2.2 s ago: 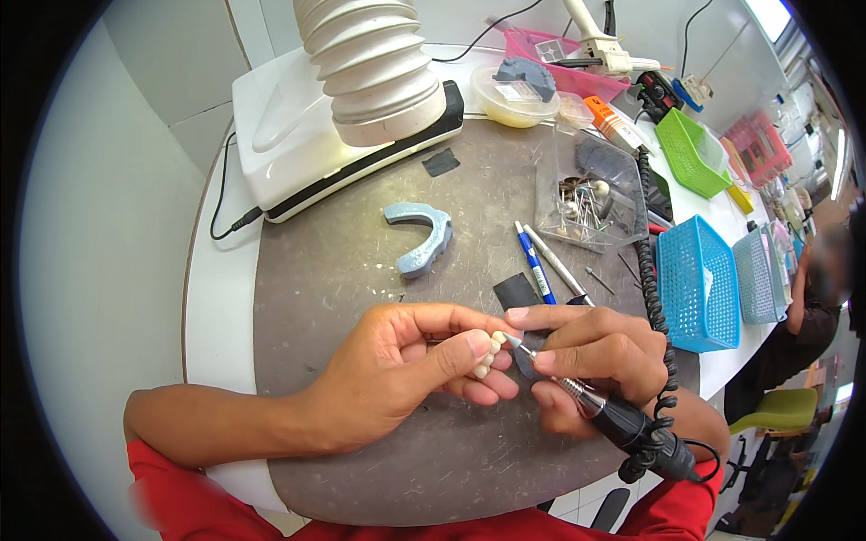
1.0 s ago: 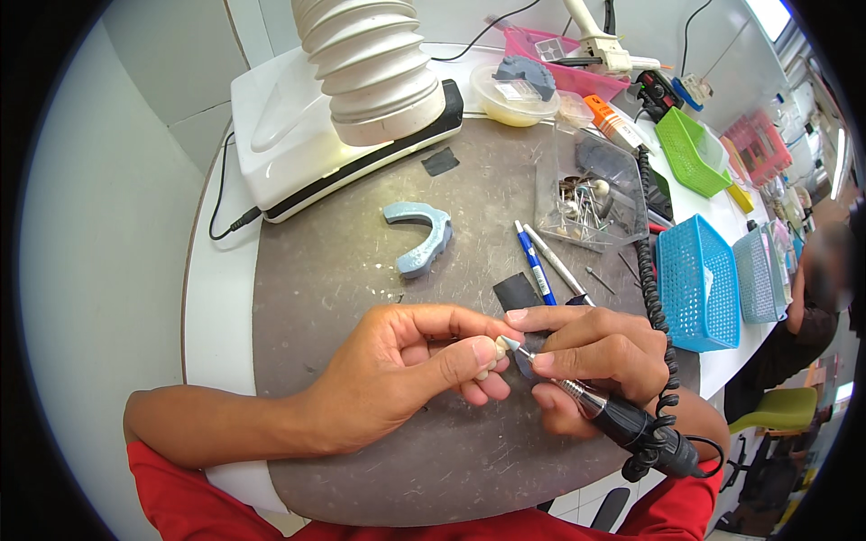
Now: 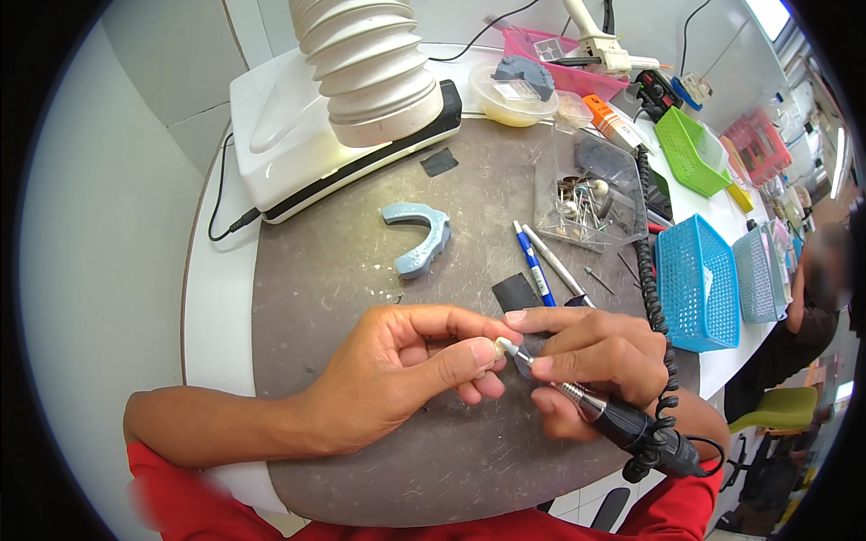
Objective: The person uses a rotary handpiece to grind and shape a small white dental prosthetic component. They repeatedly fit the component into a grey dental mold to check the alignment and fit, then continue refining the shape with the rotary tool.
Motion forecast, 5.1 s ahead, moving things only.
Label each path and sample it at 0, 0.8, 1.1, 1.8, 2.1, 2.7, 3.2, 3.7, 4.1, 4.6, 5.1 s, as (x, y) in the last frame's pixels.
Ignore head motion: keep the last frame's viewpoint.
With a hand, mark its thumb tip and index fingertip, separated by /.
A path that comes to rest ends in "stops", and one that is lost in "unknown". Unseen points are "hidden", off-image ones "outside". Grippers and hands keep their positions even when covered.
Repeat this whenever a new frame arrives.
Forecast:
black and silver rotary handpiece with coiled cord: (610, 418) (613, 415) (610, 419) (611, 417) (610, 417) (614, 414) (610, 418) (619, 414) (637, 399) (623, 345) (629, 365)
right hand: (526, 391)/(536, 367) (532, 388)/(545, 365) (525, 394)/(538, 368) (527, 388)/(539, 364) (525, 393)/(537, 367) (530, 387)/(544, 359) (524, 393)/(538, 367) (537, 387)/(552, 362) (538, 378)/(561, 342) (544, 306)/(543, 287) (549, 347)/(547, 306)

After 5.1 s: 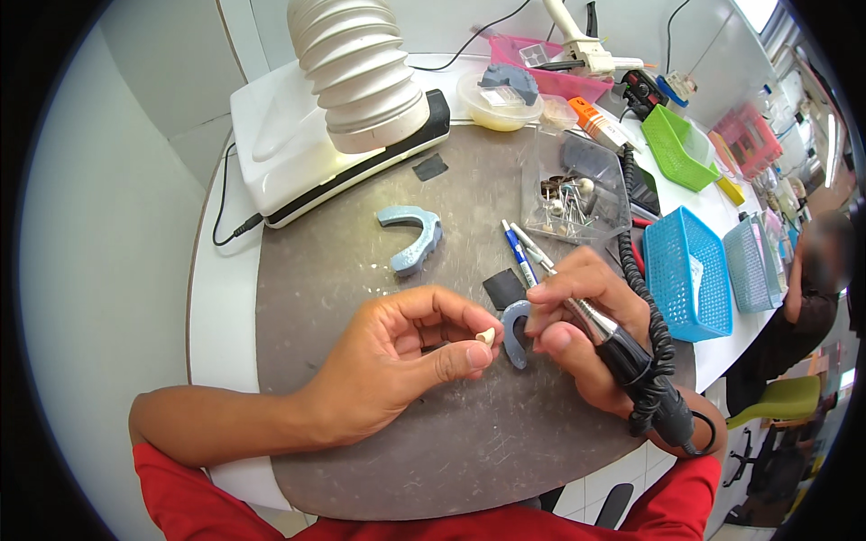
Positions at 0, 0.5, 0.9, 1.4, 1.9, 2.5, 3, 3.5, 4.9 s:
black and silver rotary handpiece with coiled cord: (617, 350) (633, 382) (617, 409) (612, 405) (608, 410) (607, 415) (611, 402) (610, 401) (625, 398)
right hand: (539, 336)/(534, 296) (555, 359)/(569, 329) (534, 380)/(556, 360) (533, 380)/(549, 355) (525, 384)/(544, 362) (524, 390)/(536, 371) (530, 377)/(547, 352) (526, 376)/(548, 359) (540, 359)/(565, 335)

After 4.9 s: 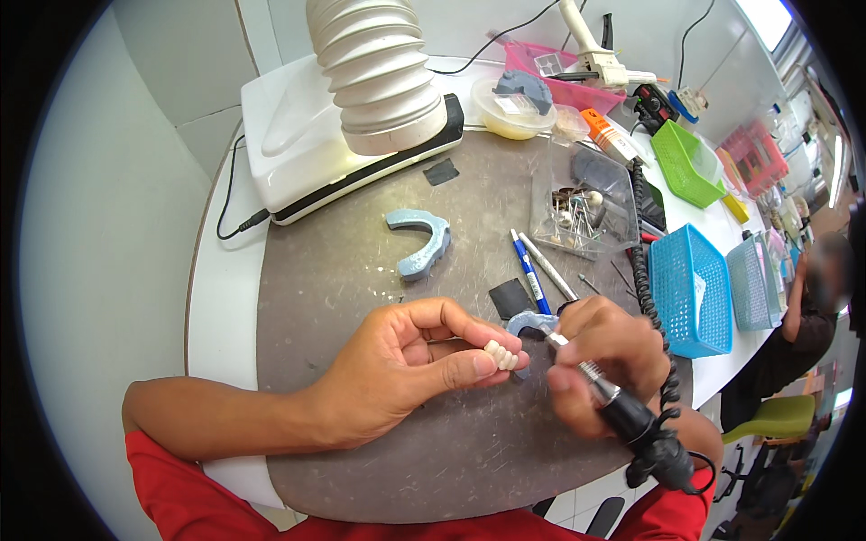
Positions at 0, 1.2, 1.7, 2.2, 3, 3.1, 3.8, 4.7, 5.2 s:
black and silver rotary handpiece with coiled cord: (622, 410) (590, 415) (587, 416) (586, 415) (586, 419) (585, 418) (590, 408) stops
right hand: (539, 369)/(566, 346) (520, 399)/(538, 370) (515, 399)/(539, 368) (516, 396)/(539, 364) (513, 398)/(540, 364) (513, 399)/(541, 365) (513, 391)/(537, 365) stops

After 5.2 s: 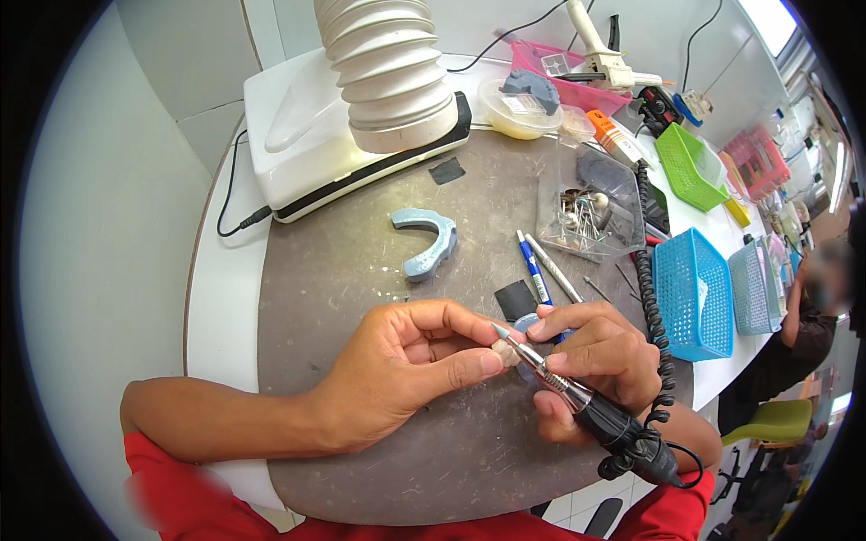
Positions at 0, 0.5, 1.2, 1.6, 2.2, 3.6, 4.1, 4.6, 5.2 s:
black and silver rotary handpiece with coiled cord: (598, 413) (597, 414) (595, 418) (599, 415) (597, 421) (625, 354) (651, 398) (622, 423) (609, 433)
left hand: (493, 365)/(503, 339) (494, 361)/(500, 340) (494, 359)/(494, 339) (496, 356)/(491, 342) (498, 355)/(496, 343) (492, 351)/(511, 336) (487, 343)/(508, 332) (485, 352)/(508, 342) (485, 357)/(507, 346)
right hand: (521, 395)/(546, 373) (525, 395)/(555, 359) (522, 400)/(544, 377) (522, 397)/(550, 368) (522, 405)/(549, 380) (558, 337)/(547, 299) (568, 366)/(577, 336) (530, 396)/(561, 374) (521, 400)/(551, 382)

